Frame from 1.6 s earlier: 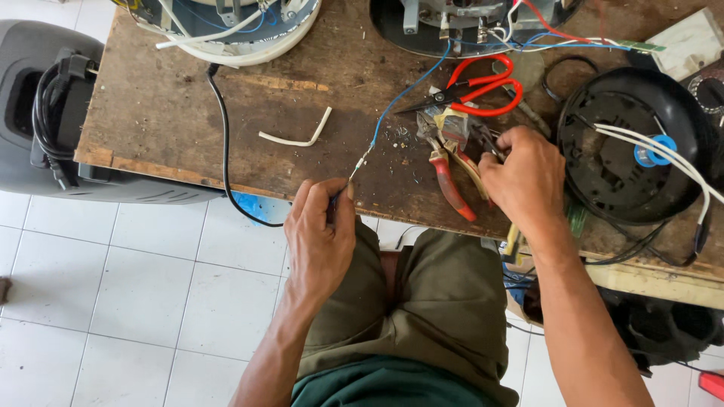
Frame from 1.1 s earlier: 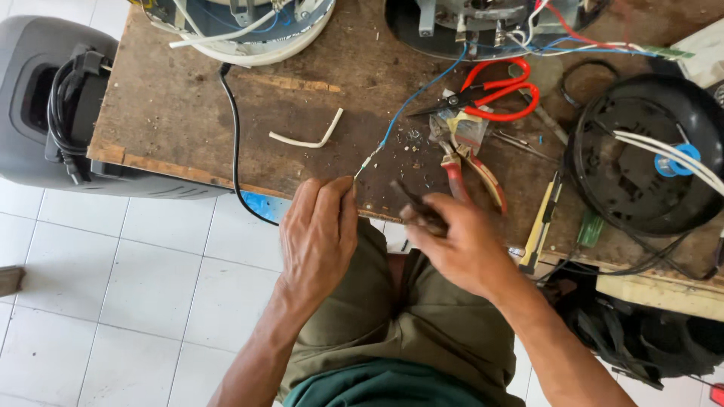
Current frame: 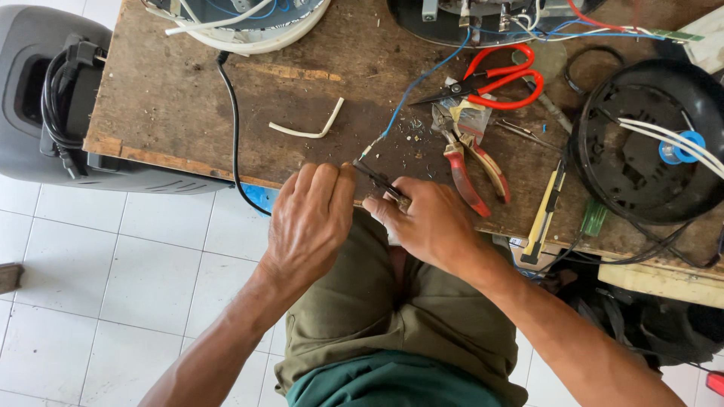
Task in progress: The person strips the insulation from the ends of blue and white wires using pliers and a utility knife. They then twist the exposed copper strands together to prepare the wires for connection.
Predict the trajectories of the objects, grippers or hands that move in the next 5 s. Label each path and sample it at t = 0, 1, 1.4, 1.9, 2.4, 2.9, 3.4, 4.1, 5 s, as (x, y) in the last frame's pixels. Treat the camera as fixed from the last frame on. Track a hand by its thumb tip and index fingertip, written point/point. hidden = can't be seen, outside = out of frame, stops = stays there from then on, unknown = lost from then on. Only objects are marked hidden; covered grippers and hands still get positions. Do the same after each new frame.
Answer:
blue wire with metal splice: (382, 136) (368, 120) (373, 117) (369, 120) (376, 131) (411, 148) (416, 164) (417, 170) (419, 171)
dark pliers with cord-wrapped handles: (391, 191) (375, 181) (381, 176) (377, 177) (387, 185) (440, 186) (478, 171) (501, 139) (501, 139)
left hand: (342, 180)/(348, 169) (440, 218)/(398, 176) (435, 178)/(401, 172) (431, 175)/(402, 165) (416, 239)/(398, 212) (375, 188)/(369, 177) (429, 207)/(412, 178) (422, 216)/(418, 221) (412, 216)/(412, 218)
right hand: (369, 197)/(392, 211) (337, 188)/(370, 202) (346, 195)/(377, 205) (355, 197)/(379, 200) (369, 191)/(399, 185) (432, 196)/(436, 185) (465, 169)/(469, 165) (420, 184)/(418, 189) (417, 184)/(416, 190)

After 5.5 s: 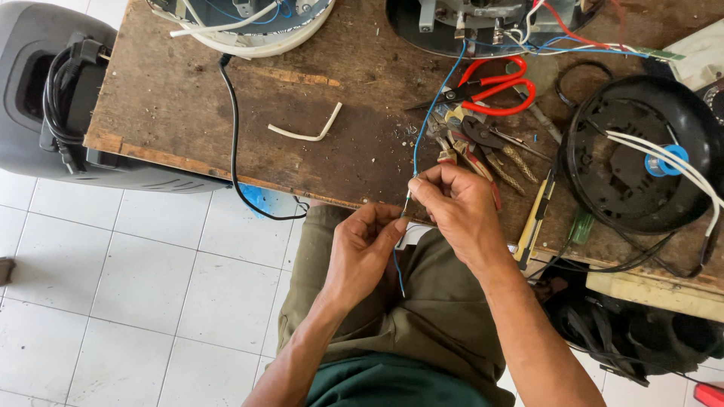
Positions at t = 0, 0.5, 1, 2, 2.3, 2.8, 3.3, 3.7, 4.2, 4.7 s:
blue wire with metal splice: (414, 172) (413, 171) (415, 167) (384, 152) (384, 149) (385, 151) (391, 153) (391, 155) (387, 156) (394, 152)
dark pliers with cord-wrapped handles: (492, 145) (492, 145) (492, 145) (492, 145) (494, 147) (513, 159) (412, 221) (403, 218) stops
left hand: (405, 220)/(405, 218) (402, 219)/(404, 218) (405, 213)/(406, 211) (366, 198)/(369, 197) (364, 194)/(362, 193) (361, 197)/(361, 201) (363, 197)/(366, 197) (360, 201)/(367, 195) (357, 205)/(364, 197) (361, 199)/(362, 188)
right hand: (411, 182)/(414, 188) (409, 183)/(406, 189) (409, 180)/(406, 186) (473, 175)/(493, 170) (489, 171)/(507, 145) (498, 172)/(485, 162) (396, 229)/(406, 226) (392, 226)/(396, 217) (390, 226)/(391, 202) (377, 224)/(399, 225)

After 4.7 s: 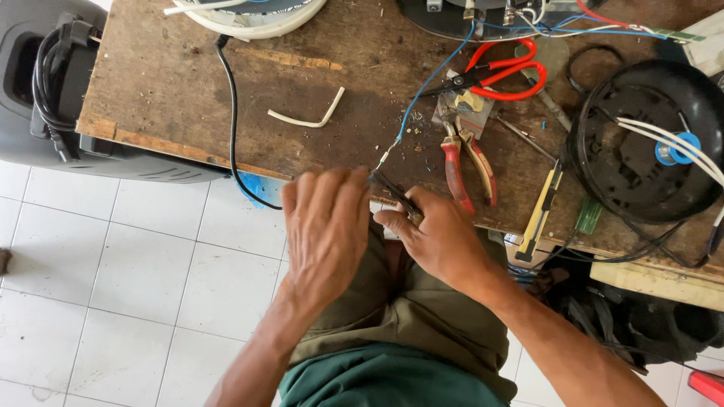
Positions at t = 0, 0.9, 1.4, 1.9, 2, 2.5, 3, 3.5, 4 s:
blue wire with metal splice: (398, 138) (402, 86) (404, 91) (402, 99) (401, 114) (397, 133) (414, 141) (416, 145) (414, 147)
dark pliers with cord-wrapped handles: (405, 202) (391, 157) (391, 159) (405, 172) (410, 183) (503, 157) (511, 140) stops
left hand: (364, 186)/(366, 174) (440, 166)/(409, 156) (433, 171)/(407, 162) (408, 225)/(387, 199) (375, 204)/(359, 176) (382, 182)/(386, 182) (400, 191)/(404, 191) (403, 191)/(410, 191) (402, 187)/(411, 196)
right hand: (380, 212)/(402, 214) (359, 157)/(376, 174) (363, 164)/(379, 179) (383, 174)/(408, 198) (389, 185)/(416, 207) (481, 160)/(509, 160) (410, 163)/(408, 169) stops

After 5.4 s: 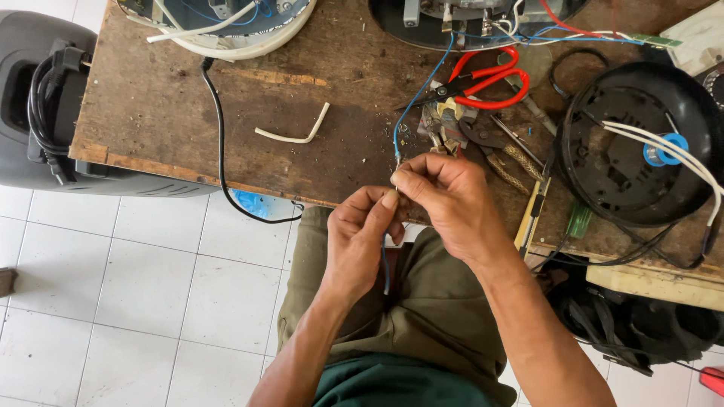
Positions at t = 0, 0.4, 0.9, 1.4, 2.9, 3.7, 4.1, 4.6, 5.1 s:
blue wire with metal splice: (397, 157) (399, 159) (397, 155) (398, 156) (407, 159) (391, 137) (387, 137) (392, 141) (418, 155)
dark pliers with cord-wrapped handles: (493, 147) (493, 147) (493, 147) (493, 147) (493, 147) (493, 147) (493, 147) (502, 190) (453, 222)
red and cream handled cutting pliers: (445, 145) (445, 145) (445, 145) (450, 161) (445, 241) (471, 233) (435, 170) stops
left hand: (393, 194)/(402, 204) (392, 192)/(402, 200) (394, 187)/(397, 193) (409, 183)/(410, 176) (417, 174)/(420, 170) (400, 157)/(403, 158) (400, 160)/(403, 152) (407, 163)/(410, 154) (421, 167)/(430, 163)
right hand: (385, 177)/(387, 185) (390, 177)/(390, 184) (394, 172)/(393, 177) (434, 195)/(458, 180) (432, 255)/(429, 266) (456, 255)/(465, 236) (479, 163)/(497, 140) (479, 196)/(473, 218) (427, 235)/(413, 243)

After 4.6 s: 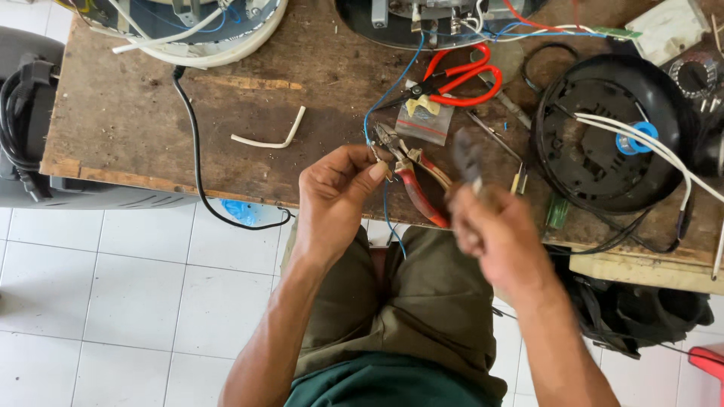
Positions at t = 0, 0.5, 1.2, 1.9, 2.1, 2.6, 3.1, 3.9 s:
blue wire with metal splice: (369, 141) (395, 153) (404, 160) (402, 160) (389, 147) (390, 152) (398, 159) (412, 154)
dark pliers with cord-wrapped handles: (475, 184) (438, 218) (454, 209) (451, 198) (455, 204) (461, 217) (461, 211) (448, 206)
left hand: (385, 162)/(388, 154) (399, 165)/(407, 161) (407, 164)/(413, 162) (400, 161)/(411, 164) (394, 156)/(403, 150) (404, 160)/(408, 156) (406, 162)/(413, 161) (404, 163)/(411, 165)
right hand: (459, 191)/(455, 214) (409, 233)/(396, 242) (409, 221)/(401, 238) (402, 201)/(405, 238) (413, 214)/(387, 230) (416, 228)/(396, 226) (418, 225)/(398, 233) (415, 214)/(426, 215)

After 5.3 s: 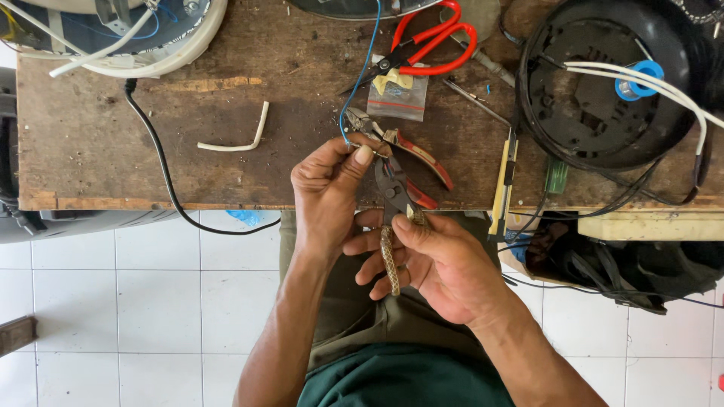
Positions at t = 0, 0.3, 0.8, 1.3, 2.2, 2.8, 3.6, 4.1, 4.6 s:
blue wire with metal splice: (346, 140) (347, 141) (355, 144) (362, 143) (359, 146) (371, 149) (381, 148) (381, 140) (387, 143)
dark pliers with cord-wrapped handles: (398, 210) (399, 211) (401, 212) (404, 214) (408, 219) (410, 215) (410, 214) (418, 221) (422, 211)
left hand: (374, 143)/(381, 141) (372, 146)/(380, 145) (378, 152)/(384, 152) (378, 150)/(387, 152) (381, 155)/(390, 160) (391, 154)/(395, 160) (392, 155)/(397, 159) (402, 151)/(399, 159) (408, 154)/(403, 161)
right hand: (398, 220)/(359, 221) (398, 222)/(359, 223) (399, 226)/(369, 236) (401, 231)/(369, 238) (402, 236)/(380, 252) (408, 229)/(368, 238) (403, 224)/(389, 246) (408, 235)/(380, 238) (409, 221)/(387, 215)

